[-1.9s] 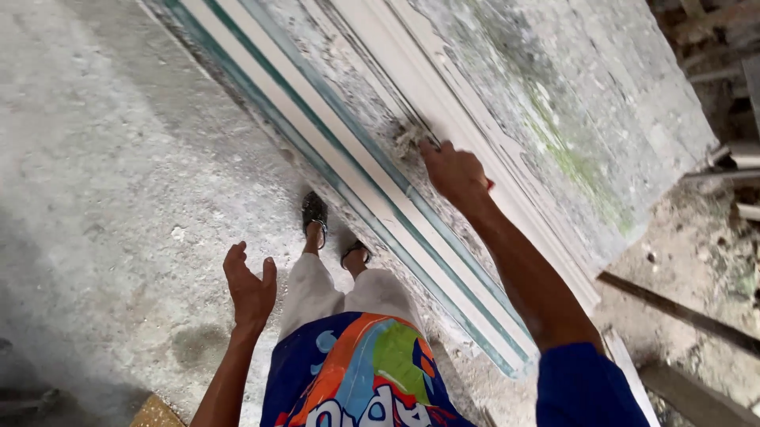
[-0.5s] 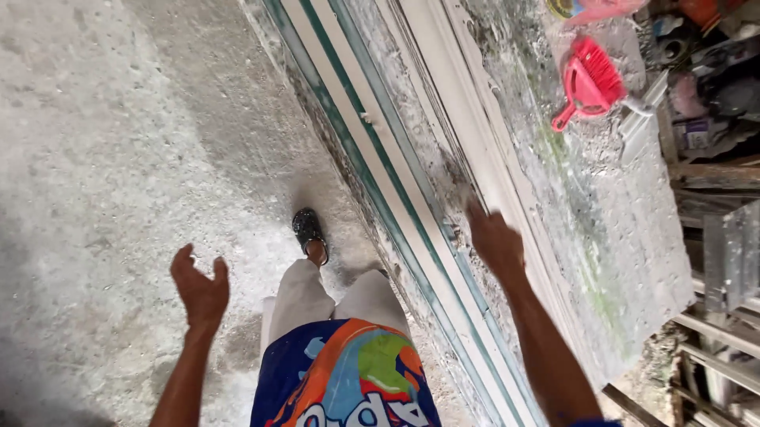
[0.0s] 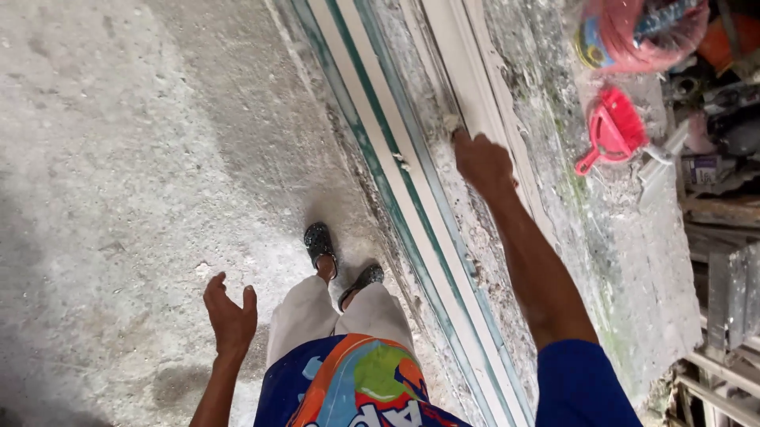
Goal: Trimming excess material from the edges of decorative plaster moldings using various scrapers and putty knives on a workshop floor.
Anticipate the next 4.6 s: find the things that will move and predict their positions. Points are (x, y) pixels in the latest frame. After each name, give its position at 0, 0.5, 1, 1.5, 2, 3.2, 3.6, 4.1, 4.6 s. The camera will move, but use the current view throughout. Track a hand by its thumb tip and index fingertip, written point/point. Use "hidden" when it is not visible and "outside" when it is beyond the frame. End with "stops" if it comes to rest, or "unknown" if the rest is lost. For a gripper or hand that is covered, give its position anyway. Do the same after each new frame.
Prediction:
red-handled putty knife: (468, 141) (476, 195) outside (418, 31) outside outside outside outside outside
left hand: (246, 287)/(220, 273) (177, 307)/(148, 307) (170, 157)/(137, 142) (123, 67)/(80, 43) outside outside outside outside outside
right hand: (462, 139)/(461, 142) (469, 191)/(473, 178) outside (412, 43)/(416, 29) outside outside outside outside outside

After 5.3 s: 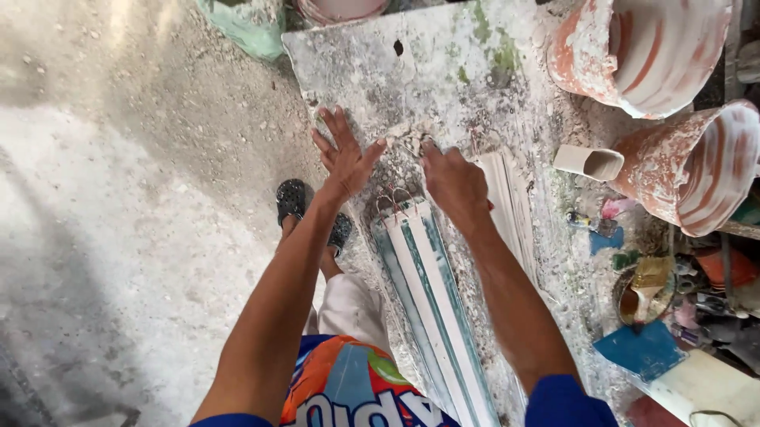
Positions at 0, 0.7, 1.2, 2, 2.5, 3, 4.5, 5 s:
red-handled putty knife: (436, 155) (342, 38) (384, 1) (375, 15) (463, 250) (534, 225) (528, 211) (510, 160)
left hand: (389, 136)/(338, 101) (387, 141)/(342, 106) (387, 144)/(344, 105) (387, 146)/(342, 107) (396, 156)/(351, 117) (375, 143)/(330, 100) (376, 138)/(328, 103) (378, 138)/(330, 102)
right hand: (426, 162)/(431, 151) (339, 33)/(335, 29) (379, 24)/(383, 13) (390, 27)/(381, 15) (457, 258)/(458, 247) (527, 232)/(527, 225) (523, 218)/(523, 205) (507, 167)/(501, 167)

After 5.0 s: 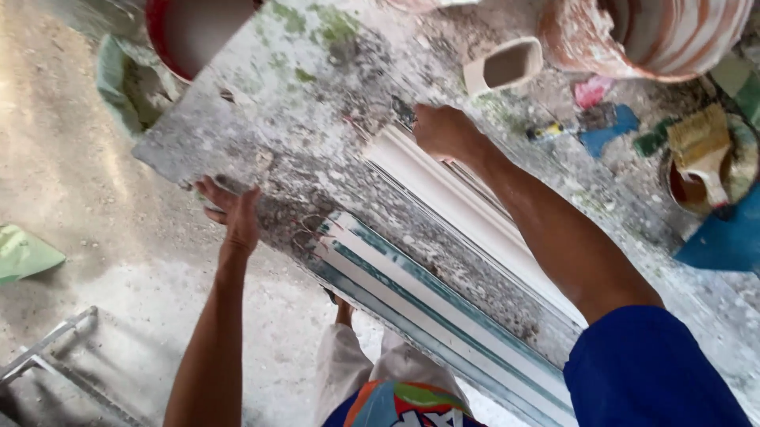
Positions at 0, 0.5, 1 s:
red-handled putty knife: (416, 122) (584, 269) (539, 233)
right hand: (414, 133)/(416, 134) (578, 272)/(583, 273) (537, 237)/(517, 216)

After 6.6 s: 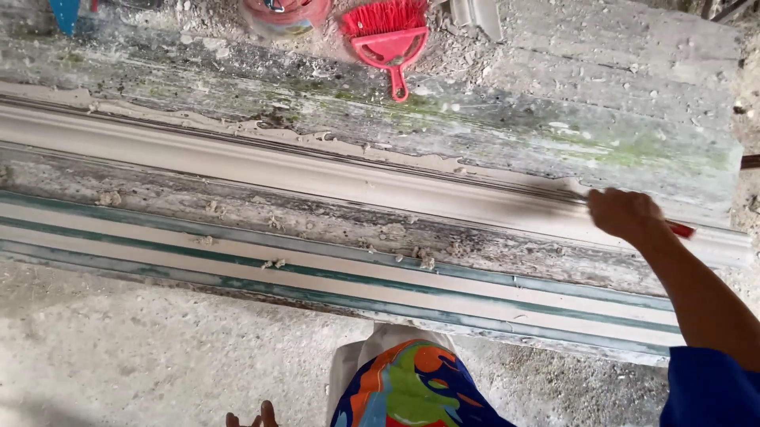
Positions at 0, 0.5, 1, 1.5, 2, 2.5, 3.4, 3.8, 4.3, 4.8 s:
red-handled putty knife: (612, 206) (399, 144) (683, 213) (702, 209) (683, 222) (715, 217) (733, 192) (712, 230) (601, 177) (519, 169)
right hand: (595, 210)/(597, 207) (400, 153)/(403, 154) (671, 212)/(688, 226) (678, 215)/(678, 204) (680, 226)/(667, 214) (707, 216)/(715, 221) (726, 194)/(714, 189) (723, 217)/(729, 194) (718, 268)/(703, 250) (674, 416)/(664, 409)

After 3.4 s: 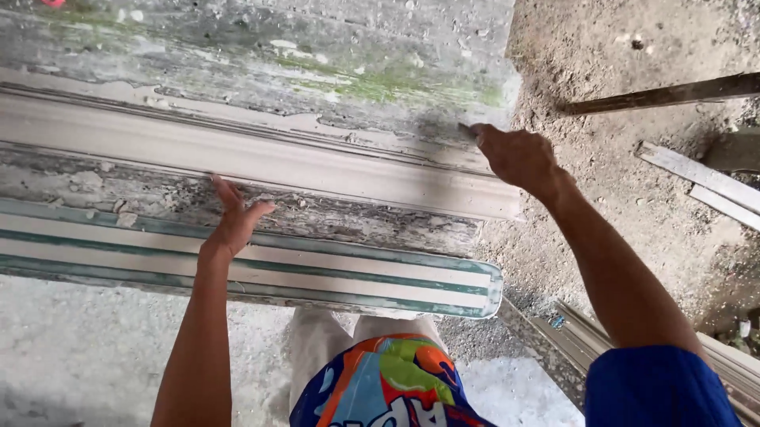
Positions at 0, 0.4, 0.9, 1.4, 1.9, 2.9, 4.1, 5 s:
red-handled putty knife: (489, 139) (440, 183) (315, 118) (236, 106) (419, 148) (417, 136) (451, 152) (503, 110)
left hand: (274, 201)/(213, 176) (368, 217)/(339, 185) (291, 143)/(294, 124) (200, 102)/(214, 100) (401, 149)/(414, 138) (390, 132)/(424, 136) (442, 157)/(449, 142) (499, 120)/(486, 124)
right hand: (478, 141)/(477, 135) (443, 169)/(466, 141) (410, 228)/(426, 206) (397, 377)/(405, 368) (415, 360)/(421, 351) (438, 364)/(438, 353) (459, 397)/(459, 389) (490, 366)/(486, 360)

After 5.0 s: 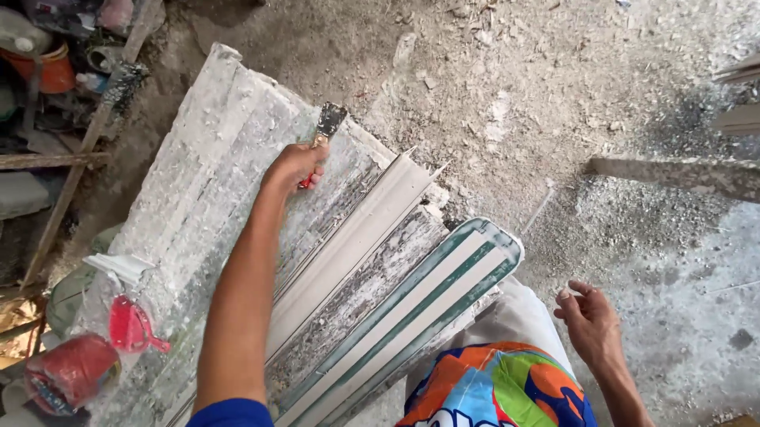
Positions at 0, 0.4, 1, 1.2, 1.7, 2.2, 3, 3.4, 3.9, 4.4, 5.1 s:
red-handled putty knife: (321, 140) (318, 134) (355, 178) (387, 132) (398, 126) (303, 228) (244, 316) (212, 357) (165, 373) (216, 354) outside
left hand: (328, 146)/(325, 159) (325, 123)/(315, 166) (371, 204)/(361, 185) (380, 233)/(358, 196) (332, 313)/(319, 300) (286, 355)/(272, 358) (254, 362)/(239, 366) (219, 362)/(207, 348) (159, 384)/(133, 377) (185, 389)/(175, 377) outside/(132, 418)
right hand: (565, 293)/(572, 283) (572, 296)/(574, 286) (324, 172)/(342, 174) (375, 144)/(370, 117) (379, 128)/(388, 119) (320, 234)/(308, 224) (256, 319)/(247, 322) (221, 362)/(214, 358) (157, 378)/(171, 369) (223, 362)/(216, 357) outside

